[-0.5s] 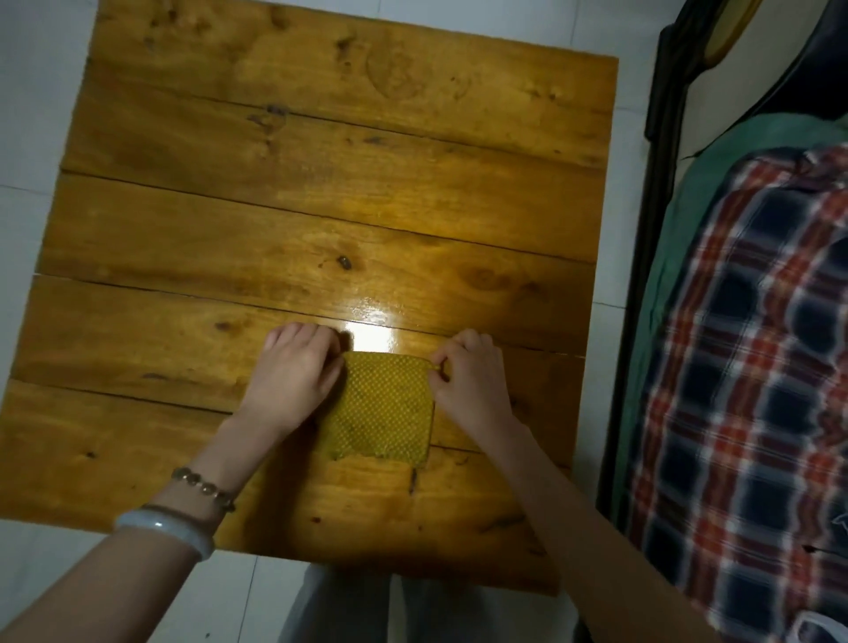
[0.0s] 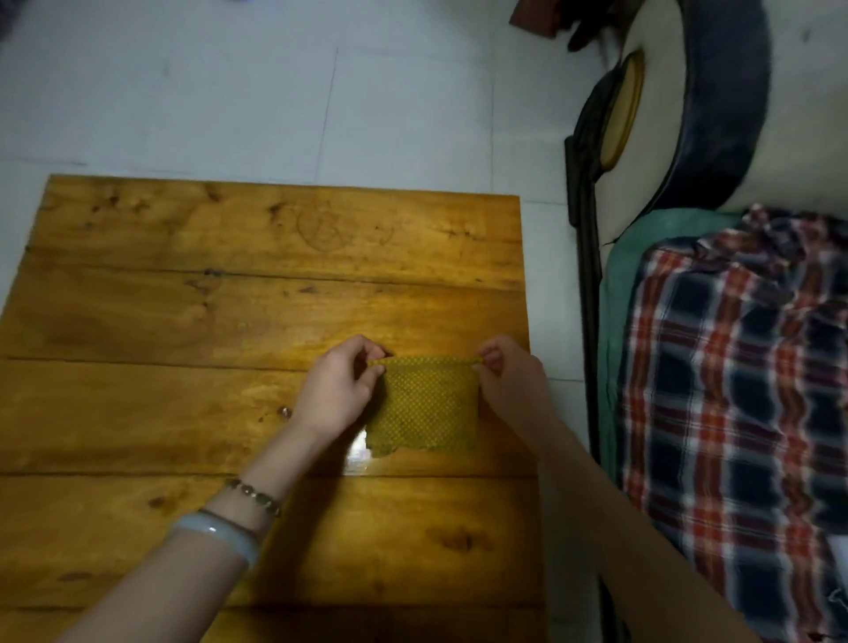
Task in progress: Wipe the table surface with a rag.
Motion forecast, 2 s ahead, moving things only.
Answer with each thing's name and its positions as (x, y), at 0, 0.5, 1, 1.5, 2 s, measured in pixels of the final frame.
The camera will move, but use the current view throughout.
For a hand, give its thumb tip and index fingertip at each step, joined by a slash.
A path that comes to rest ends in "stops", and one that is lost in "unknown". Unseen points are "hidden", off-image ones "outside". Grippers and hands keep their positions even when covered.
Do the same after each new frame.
yellow mesh rag: (424, 403) (463, 275) (469, 235) (464, 230) (459, 223)
left hand: (380, 365)/(381, 357) (423, 237)/(429, 231) (434, 193)/(436, 187) (461, 259)/(444, 208) (416, 244)/(404, 169)
right hand: (477, 364)/(477, 352) (514, 243)/(511, 233) (518, 205)/(518, 194) (476, 244)/(493, 217) (464, 245)/(470, 186)

